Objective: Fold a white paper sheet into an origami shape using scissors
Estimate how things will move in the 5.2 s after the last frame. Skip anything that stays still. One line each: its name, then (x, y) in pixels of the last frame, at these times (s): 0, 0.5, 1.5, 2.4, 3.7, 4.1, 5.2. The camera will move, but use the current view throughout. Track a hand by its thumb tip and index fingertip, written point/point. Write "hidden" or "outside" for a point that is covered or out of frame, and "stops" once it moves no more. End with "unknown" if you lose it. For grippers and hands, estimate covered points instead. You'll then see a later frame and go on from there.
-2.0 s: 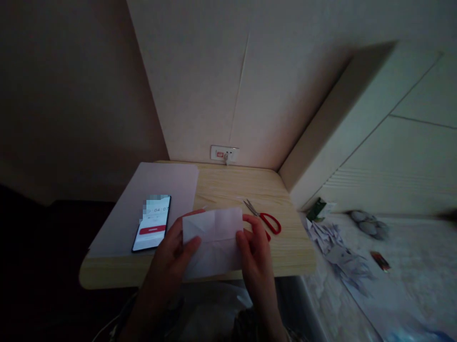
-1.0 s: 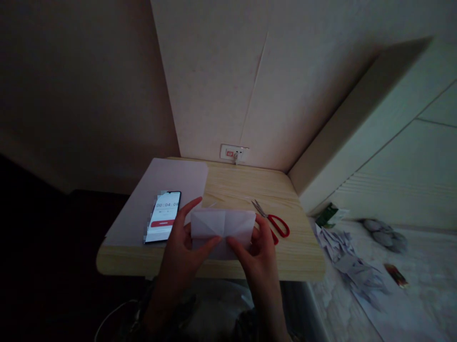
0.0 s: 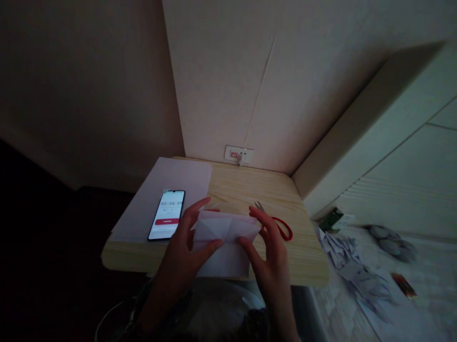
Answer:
creased white origami paper: (226, 241) (231, 246) (222, 250) (218, 231) (216, 236) (217, 234) (230, 260)
left hand: (223, 237)/(209, 203) (224, 244)/(226, 230) (209, 222)/(210, 218) (207, 230)/(210, 233) (205, 217)/(203, 212) (205, 222)/(207, 216) (218, 232)/(221, 221)
right hand: (242, 237)/(251, 214) (263, 234)/(262, 235) (259, 230)/(269, 214) (235, 237)/(236, 227) (229, 270)/(229, 235) (241, 249)/(233, 253) (252, 232)/(257, 221)

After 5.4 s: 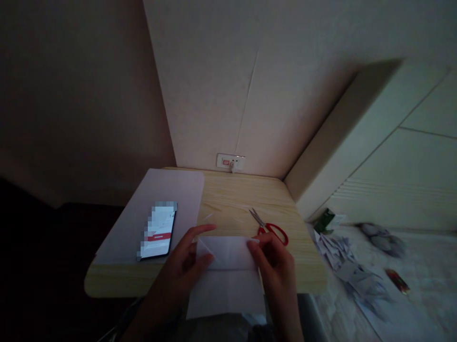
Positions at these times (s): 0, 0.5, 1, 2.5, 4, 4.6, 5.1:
creased white origami paper: (227, 275) (223, 272) (218, 258) (228, 263) (227, 266) (227, 268) (235, 239)
left hand: (215, 250)/(213, 230) (219, 259)/(209, 223) (212, 253)/(202, 219) (218, 257)/(209, 227) (209, 247)/(209, 226) (188, 252)/(209, 235) (205, 249)/(211, 249)
right hand: (249, 242)/(251, 251) (229, 263)/(235, 250) (221, 260)/(226, 246) (243, 258)/(248, 241) (244, 249)/(250, 238) (263, 252)/(247, 246) (253, 243)/(256, 248)

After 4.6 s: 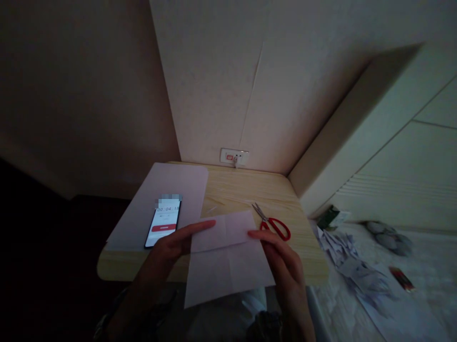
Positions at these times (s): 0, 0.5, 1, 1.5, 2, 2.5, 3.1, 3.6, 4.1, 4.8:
creased white origami paper: (228, 256) (236, 230) (228, 236) (226, 256) (225, 269) (227, 259) (219, 257) (222, 256) (232, 255) (227, 251)
left hand: (192, 240)/(212, 226) (208, 239)/(213, 239) (217, 241)/(219, 241) (201, 236)/(208, 233) (217, 245)/(221, 239) (223, 250)/(229, 255) (216, 246)/(220, 251) (204, 244)/(207, 250) (202, 245)/(208, 225) (218, 248)/(220, 256)
right hand: (263, 242)/(248, 237) (254, 235)/(257, 239) (247, 237)/(249, 236) (252, 249)/(242, 252) (253, 256)/(231, 261) (244, 247)/(239, 246) (228, 246)/(229, 261) (236, 243)/(234, 260) (255, 237)/(251, 250) (235, 247)/(233, 254)

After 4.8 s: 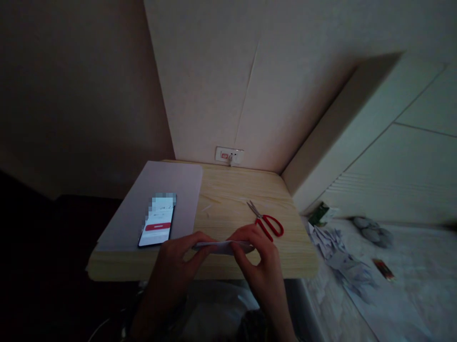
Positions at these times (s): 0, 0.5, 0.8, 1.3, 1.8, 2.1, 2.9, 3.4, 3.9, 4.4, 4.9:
creased white origami paper: (223, 247) (205, 236) (211, 240) (200, 251) (226, 262) (230, 256) (222, 263) (211, 257) (218, 253) (216, 239) (215, 245)
left hand: (214, 245)/(216, 252) (193, 229)/(193, 232) (206, 230)/(206, 223) (206, 256)/(195, 217) (222, 267)/(214, 232) (222, 269)/(216, 238) unknown
right hand: (231, 243)/(229, 250) (255, 232)/(251, 235) (216, 255)/(215, 226) (221, 249)/(214, 243) (249, 247)/(244, 260) (252, 238)/(250, 251) (248, 217)/(241, 223) (240, 224)/(234, 221) (238, 236)/(243, 218) (237, 230)/(244, 211) (231, 235)/(228, 225)

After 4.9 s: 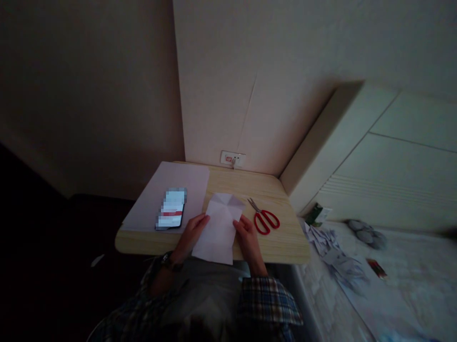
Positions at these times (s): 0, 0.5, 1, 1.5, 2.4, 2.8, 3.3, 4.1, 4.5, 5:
left hand: (212, 216)/(212, 224) (213, 217)/(211, 225) (217, 220)/(217, 221) (216, 221)/(217, 222) (212, 219)/(211, 221) (212, 219)/(210, 216) (212, 220)/(207, 220) (211, 219)/(205, 218) (210, 217)/(205, 211) (211, 217)/(206, 211)

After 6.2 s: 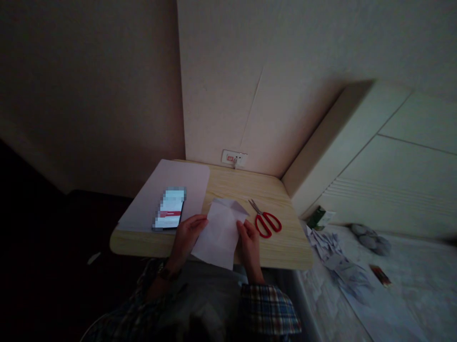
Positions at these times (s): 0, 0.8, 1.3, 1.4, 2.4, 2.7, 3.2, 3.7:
creased white origami paper: (220, 233) (222, 233) (219, 227) (220, 228) (219, 237) (216, 226) (220, 229) (224, 224)
left hand: (209, 220)/(208, 219) (212, 225)/(212, 220) (209, 223)/(210, 219) (210, 223)/(211, 218) (209, 224)/(205, 217) (204, 221)/(195, 217) (204, 227)/(209, 232) (218, 229)/(219, 215)
right hand: (238, 222)/(233, 226) (243, 222)/(243, 212) (233, 227)/(232, 224) (234, 226)/(235, 225) (237, 227)/(237, 230) (240, 225)/(242, 223) (238, 223)/(234, 232) (241, 225)/(239, 226)

